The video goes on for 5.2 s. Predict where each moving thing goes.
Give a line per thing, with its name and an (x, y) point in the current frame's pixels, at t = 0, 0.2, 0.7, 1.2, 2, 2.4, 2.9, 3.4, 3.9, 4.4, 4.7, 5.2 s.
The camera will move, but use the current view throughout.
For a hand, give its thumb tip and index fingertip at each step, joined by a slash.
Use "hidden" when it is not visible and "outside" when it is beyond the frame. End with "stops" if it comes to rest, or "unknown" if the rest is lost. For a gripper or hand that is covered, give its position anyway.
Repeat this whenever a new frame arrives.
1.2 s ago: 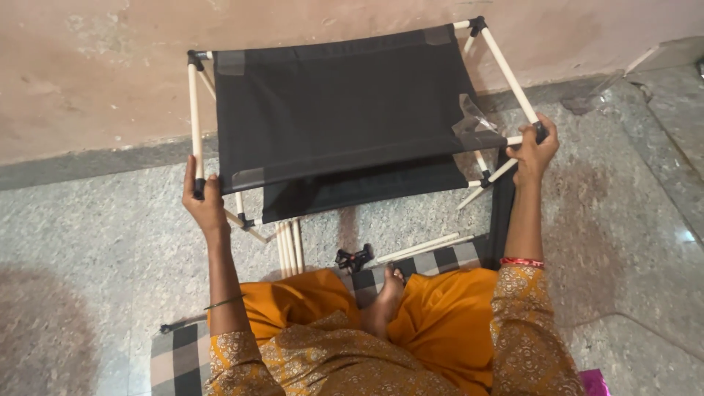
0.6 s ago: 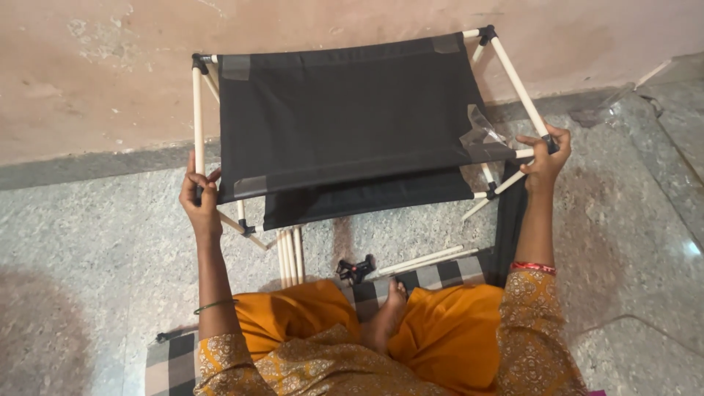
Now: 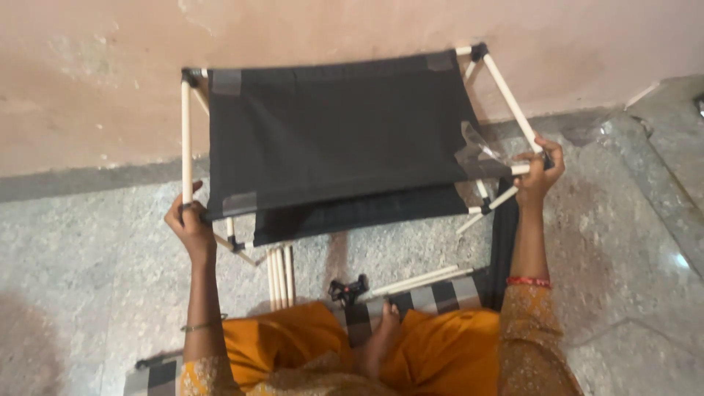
black fabric rack with cream tube frame: (341, 134) (340, 140) (339, 145) (345, 128) (350, 124) (352, 133) (349, 142) (353, 147) (352, 149) (345, 145) (352, 151) (350, 148)
left hand: (193, 205)/(202, 186) (193, 204)/(198, 184) (188, 218)/(198, 195) (198, 201)/(187, 170) (203, 189)/(208, 180) (206, 148)/(179, 137) (202, 105)/(190, 92) (197, 109)/(194, 87) (217, 116)/(191, 92) (235, 229)/(238, 206) (234, 226)/(239, 211) (237, 218)/(238, 211)
right hand: (535, 155)/(537, 144) (543, 156)/(541, 137) (558, 158)/(570, 132) (567, 133)/(534, 127) (547, 129)/(532, 129) (519, 139)/(533, 127) (477, 89)/(495, 53) (482, 94)/(479, 64) (492, 103)/(502, 72) (483, 191)/(481, 177) (482, 196)/(485, 189) (479, 192)/(481, 185)

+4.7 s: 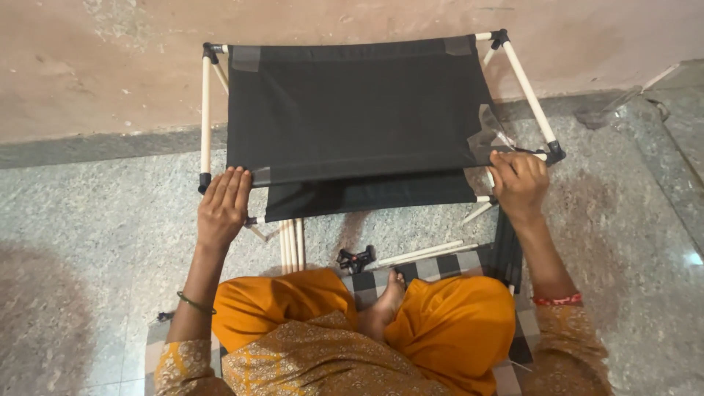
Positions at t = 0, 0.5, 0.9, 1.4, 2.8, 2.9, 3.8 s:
left hand: (241, 186)/(246, 171) (244, 178)/(245, 172) (234, 182)/(234, 171) (367, 260)/(363, 239) (387, 286)/(381, 274) (383, 284)/(377, 273) (300, 256)/(289, 252)
right hand: (490, 163)/(492, 155) (486, 160)/(489, 153) (445, 233)/(445, 226) (429, 248)/(429, 238) (434, 241)/(436, 235) (433, 243)/(435, 236) (420, 243)/(421, 237)

